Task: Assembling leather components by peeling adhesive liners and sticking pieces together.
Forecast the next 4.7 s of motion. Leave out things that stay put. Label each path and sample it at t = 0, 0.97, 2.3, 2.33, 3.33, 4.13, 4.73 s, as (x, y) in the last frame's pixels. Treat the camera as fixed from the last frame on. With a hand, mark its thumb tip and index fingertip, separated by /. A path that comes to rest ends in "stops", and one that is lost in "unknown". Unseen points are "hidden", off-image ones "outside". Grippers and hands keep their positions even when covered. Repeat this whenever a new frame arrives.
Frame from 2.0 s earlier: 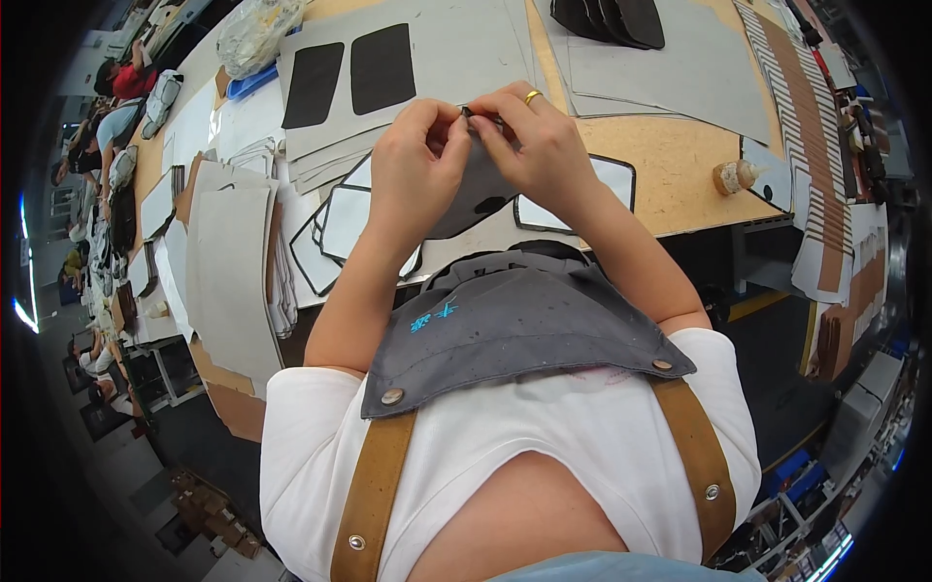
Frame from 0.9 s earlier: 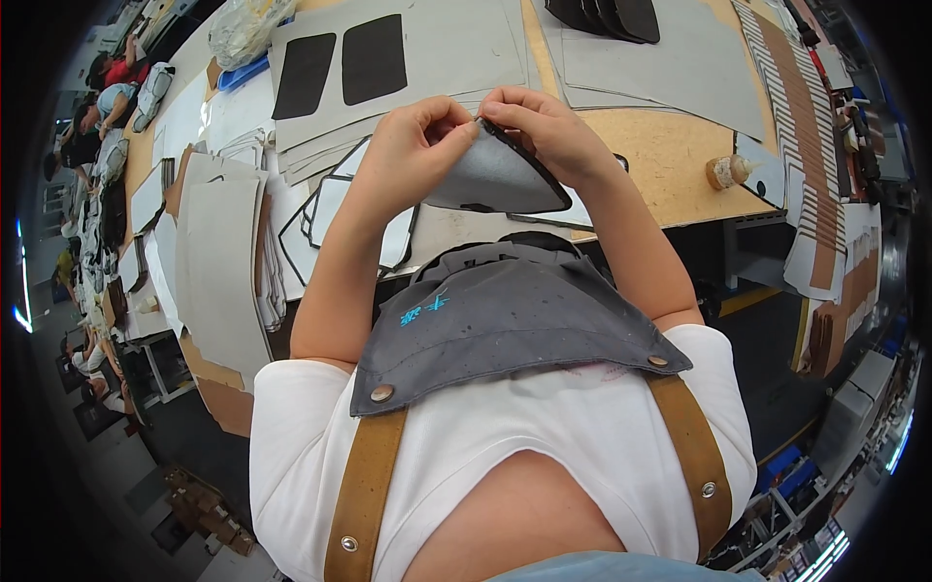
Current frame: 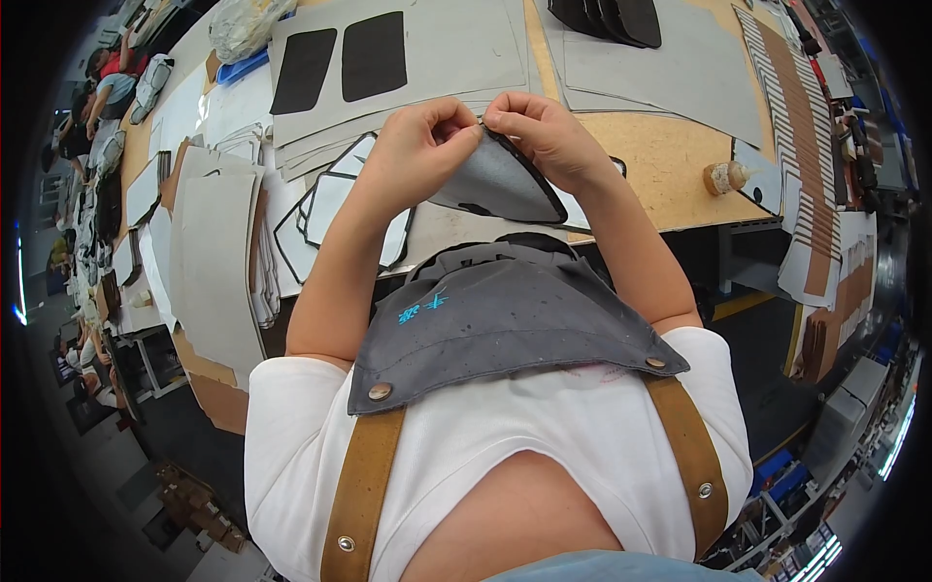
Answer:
black leather panel with grey backing: (495, 183) (480, 163) (609, 147) (607, 152) (569, 197) (568, 198) (570, 209)
left hand: (478, 134)/(471, 141) (478, 105)/(473, 104) (499, 126)/(517, 126) (511, 138)/(527, 134) (511, 190)/(511, 174) (514, 190)/(518, 170) (489, 170)/(485, 152)
right hand: (487, 116)/(489, 128) (497, 109)/(500, 102) (650, 131)/(645, 121) (646, 137)/(641, 126) (586, 170)/(590, 176) stops

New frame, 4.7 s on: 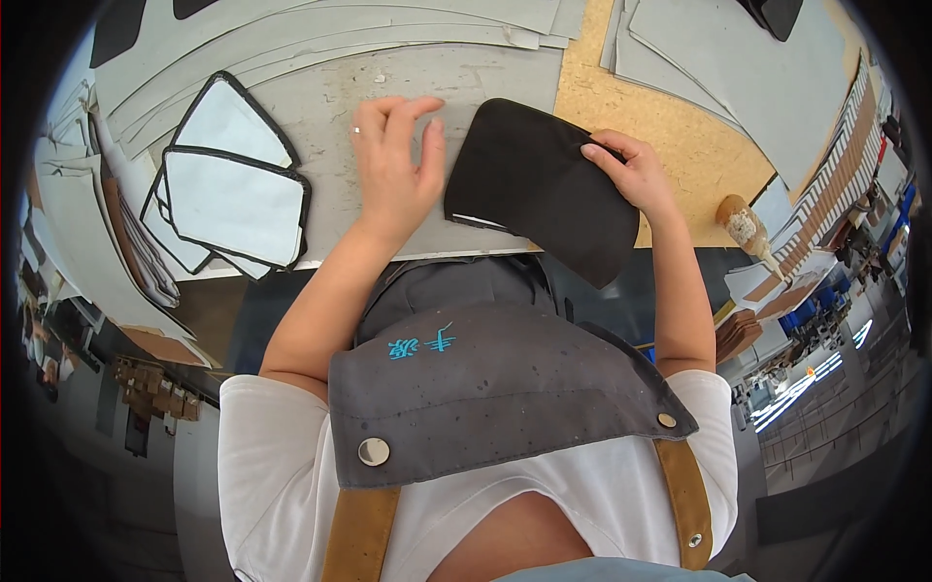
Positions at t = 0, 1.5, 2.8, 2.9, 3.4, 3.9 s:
left hand: (437, 128)/(435, 98) (482, 147)/(511, 112) (528, 153)/(568, 133) (528, 152)/(566, 133) (560, 182)/(593, 158) (565, 175)/(603, 155)
right hand: (584, 151)/(585, 146) (575, 145)/(571, 143) (607, 169)/(609, 164) (605, 168)/(607, 163) (610, 167)/(613, 162) (616, 177)/(607, 182)

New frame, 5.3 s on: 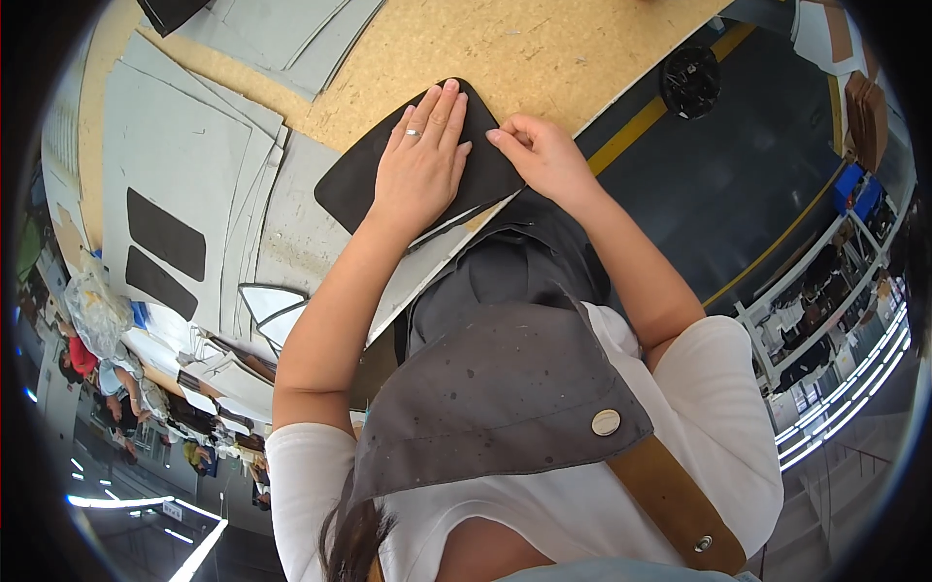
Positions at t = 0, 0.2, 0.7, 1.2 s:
left hand: (465, 145)/(462, 97) (466, 146)/(471, 99) (432, 148)/(411, 108) (394, 201)/(355, 180)
right hand: (491, 136)/(505, 150) (490, 129)/(503, 144) (492, 121)/(504, 132) (522, 100)/(529, 114)

